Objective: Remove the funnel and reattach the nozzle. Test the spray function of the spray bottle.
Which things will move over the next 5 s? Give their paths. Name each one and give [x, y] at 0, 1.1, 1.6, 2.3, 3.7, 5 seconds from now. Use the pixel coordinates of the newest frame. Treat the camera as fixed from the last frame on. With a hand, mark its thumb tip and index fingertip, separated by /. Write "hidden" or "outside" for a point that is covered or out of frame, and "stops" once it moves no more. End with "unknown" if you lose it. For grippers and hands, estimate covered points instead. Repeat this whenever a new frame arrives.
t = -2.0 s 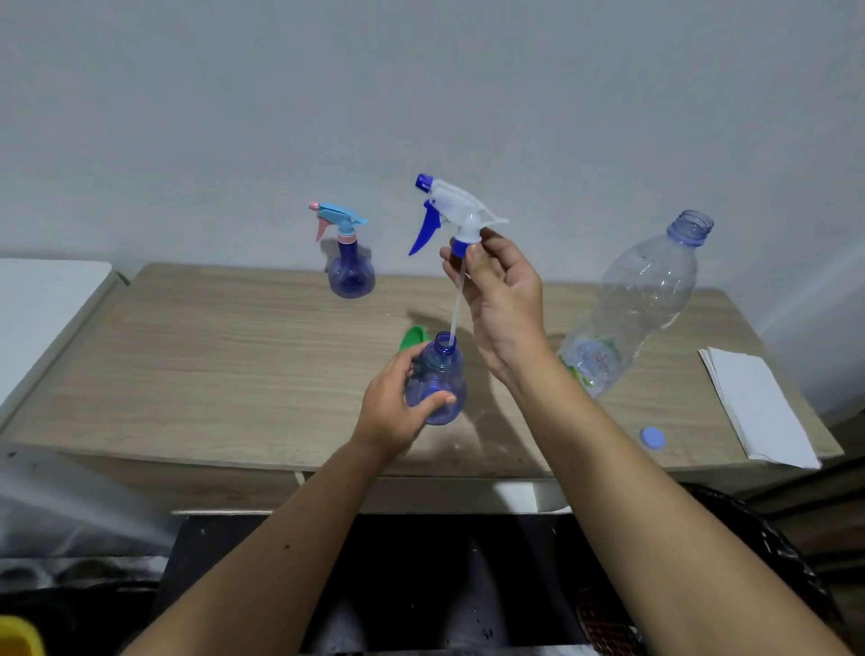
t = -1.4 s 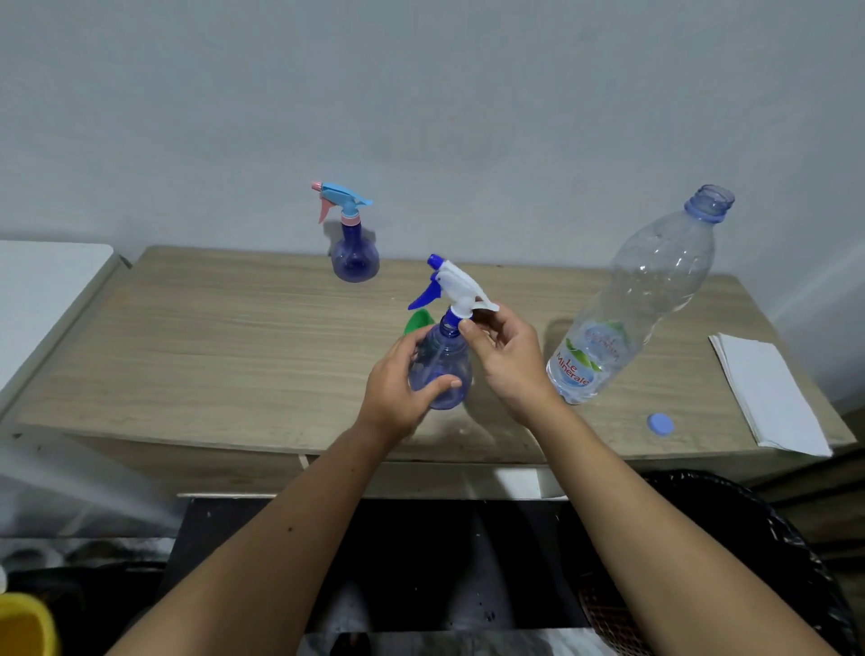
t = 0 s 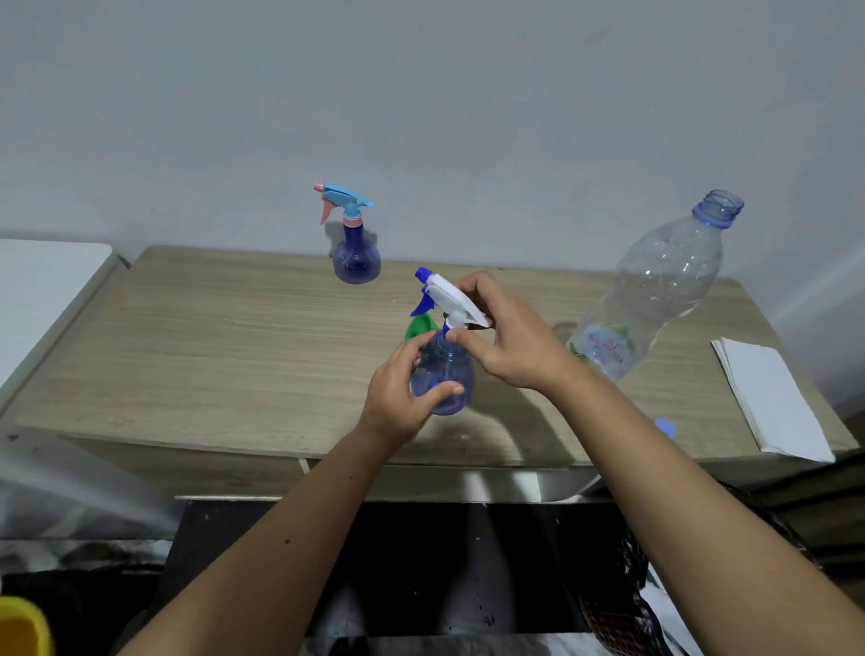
left hand: [459, 383]/[437, 337] [458, 385]/[433, 340] [458, 386]/[436, 339] [458, 385]/[434, 340] [460, 387]/[435, 342] [328, 388]/[288, 341]
right hand: [452, 334]/[452, 300] [448, 350]/[475, 327] [451, 349]/[462, 322] [460, 343]/[459, 323] [456, 341]/[459, 325] [432, 332]/[464, 290]

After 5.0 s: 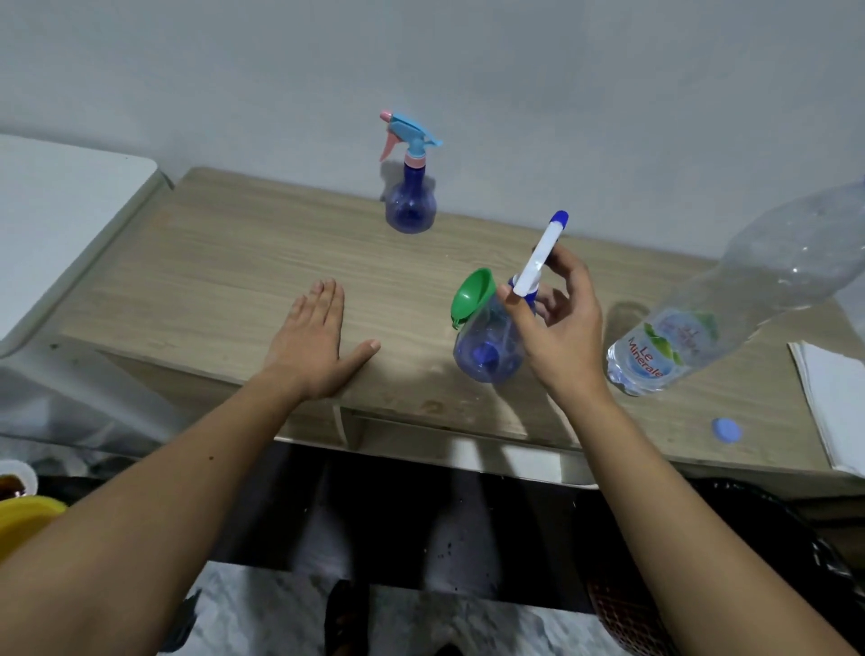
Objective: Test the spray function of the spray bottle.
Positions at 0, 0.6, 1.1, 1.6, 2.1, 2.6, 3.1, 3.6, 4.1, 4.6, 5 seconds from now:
white and blue spray nozzle: [539, 257] [462, 248] [447, 284] [448, 276] [438, 281] [440, 270] [450, 265] [453, 261] [506, 236] [556, 228] [527, 206]
tall translucent blue spray bottle: [492, 338] [479, 380] [481, 405] [491, 397] [488, 402] [484, 391] [485, 386] [487, 383] [483, 333] [500, 313] [478, 299]
left hand: [373, 339]/[334, 285] [373, 342]/[333, 289] [373, 340]/[333, 287] [373, 340]/[333, 290] [372, 341]/[333, 291] [373, 342]/[332, 291] [374, 342]/[332, 292] [374, 342]/[333, 292] [374, 341]/[335, 288] [375, 337]/[336, 287] [485, 337]/[460, 264]
right hand: [502, 291]/[543, 248] [462, 262]/[453, 292] [436, 289]/[446, 328] [440, 290]/[439, 285] [446, 303]/[435, 327] [444, 291]/[418, 303] [449, 287]/[427, 290] [449, 280]/[428, 273] [488, 258]/[489, 242] [527, 250]/[539, 224] [500, 237]/[513, 207]

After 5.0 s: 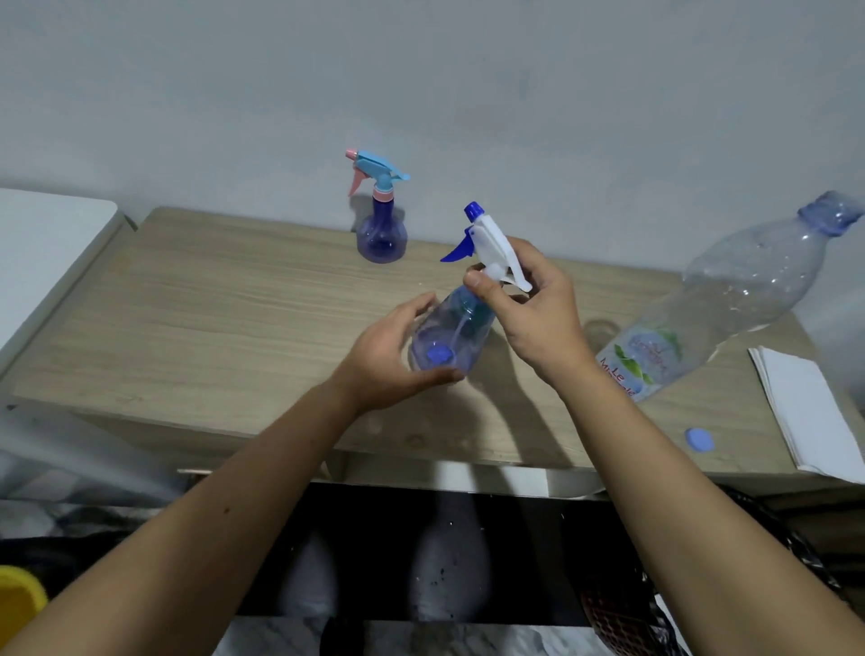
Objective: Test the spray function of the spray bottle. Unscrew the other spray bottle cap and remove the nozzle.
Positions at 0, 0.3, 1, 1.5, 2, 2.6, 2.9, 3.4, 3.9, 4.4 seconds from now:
white and blue spray nozzle: [493, 248] [472, 197] [465, 160] stops
tall translucent blue spray bottle: [453, 333] [446, 291] [454, 236] stops
round purple spray bottle: [381, 237] [381, 237] [381, 237] [381, 237] [381, 237] [381, 237] [380, 233] [364, 248] [410, 323] [477, 389]
light blue and pink spray nozzle: [377, 168] [377, 168] [377, 168] [377, 168] [377, 168] [377, 168] [377, 168] [363, 187] [417, 257] [505, 337]
left hand: [462, 371]/[433, 297] [461, 318]/[437, 263] [470, 256]/[443, 220] [470, 253]/[440, 225] [466, 258]/[432, 221] [387, 264]/[355, 231] [387, 253]/[356, 209] [373, 260]/[348, 231] [422, 346]/[394, 300] [491, 417]/[460, 361]
right hand: [470, 276]/[480, 246] [459, 232]/[479, 223] [461, 184]/[473, 166] [459, 187]/[472, 169] [456, 200]/[489, 159] [397, 236]/[417, 217] [374, 218]/[398, 196] [358, 210]/[375, 198] [405, 290]/[432, 274] [490, 369]/[512, 356]

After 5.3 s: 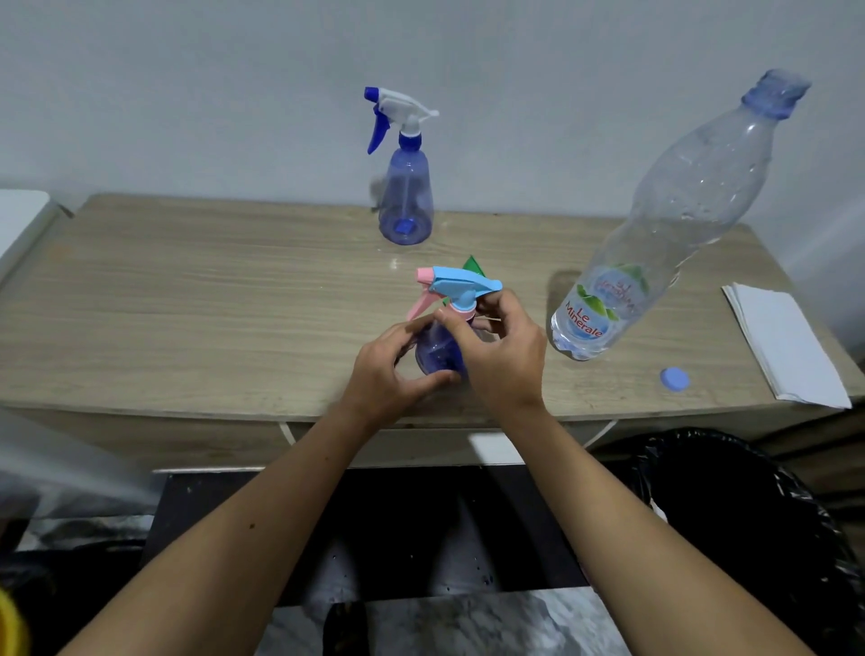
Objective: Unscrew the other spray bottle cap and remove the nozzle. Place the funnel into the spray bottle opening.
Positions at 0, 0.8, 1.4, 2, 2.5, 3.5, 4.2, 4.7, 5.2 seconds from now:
light blue and pink spray nozzle: [458, 285] [470, 290] [472, 288] [472, 291] [473, 279] [572, 197] [520, 341] [518, 339] [501, 339]
right hand: [441, 311]/[466, 299] [455, 316]/[479, 293] [464, 322]/[477, 296] [453, 316]/[474, 291] [459, 316]/[477, 281] [537, 248]/[571, 232] [499, 358]/[526, 348] [504, 346]/[527, 332] [482, 299]/[491, 285]

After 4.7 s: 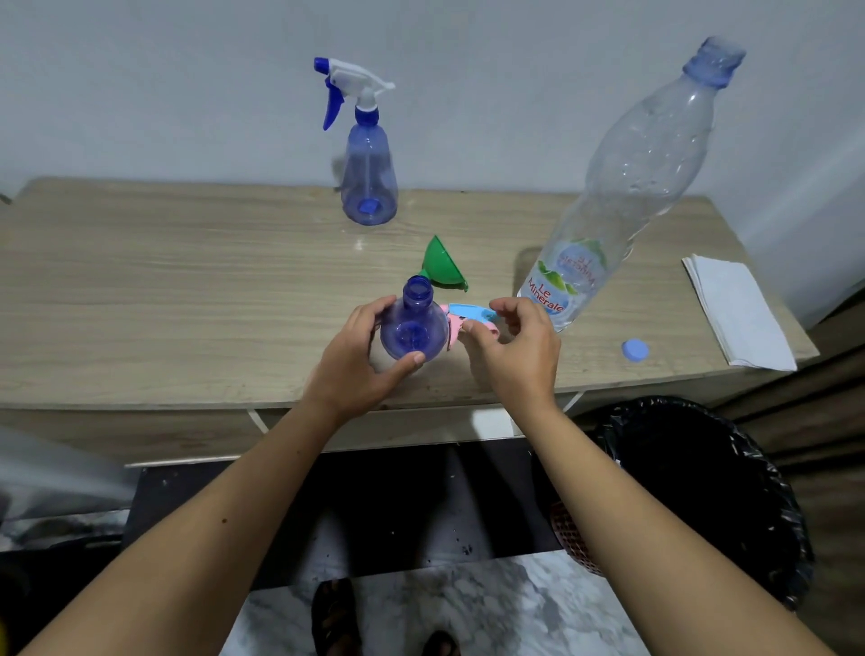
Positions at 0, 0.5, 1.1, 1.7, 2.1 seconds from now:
light blue and pink spray nozzle: [472, 317] [453, 317] stops
green plastic funnel: [441, 266] [432, 256] [428, 195] [408, 259] [408, 262]
right hand: [469, 325]/[491, 309] [447, 279]/[456, 264] [472, 233]/[469, 221] [443, 281]/[440, 268] [429, 288]/[433, 281]

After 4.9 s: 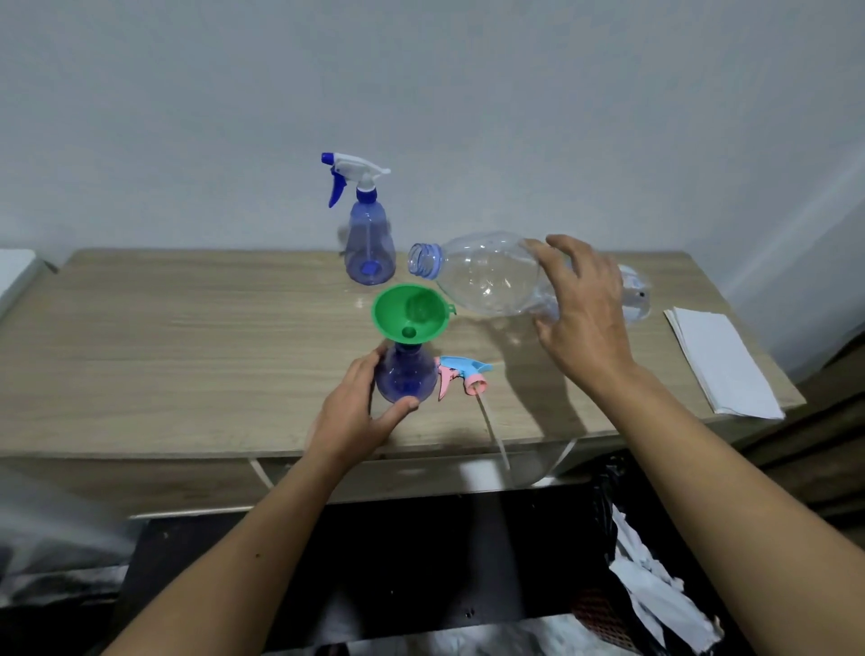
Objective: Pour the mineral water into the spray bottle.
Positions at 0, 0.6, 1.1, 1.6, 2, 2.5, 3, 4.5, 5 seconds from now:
large clear mineral water bottle: [527, 277] [571, 280] [575, 282] [572, 287] [557, 287] [569, 290] [572, 299] [577, 291] [563, 296]
right hand: [546, 315]/[535, 244] [609, 325]/[563, 248] [616, 329]/[562, 252] [613, 329]/[558, 256] [552, 312]/[555, 248] [576, 308]/[562, 251] [578, 322]/[560, 270] [590, 305]/[562, 256] [565, 322]/[556, 258]

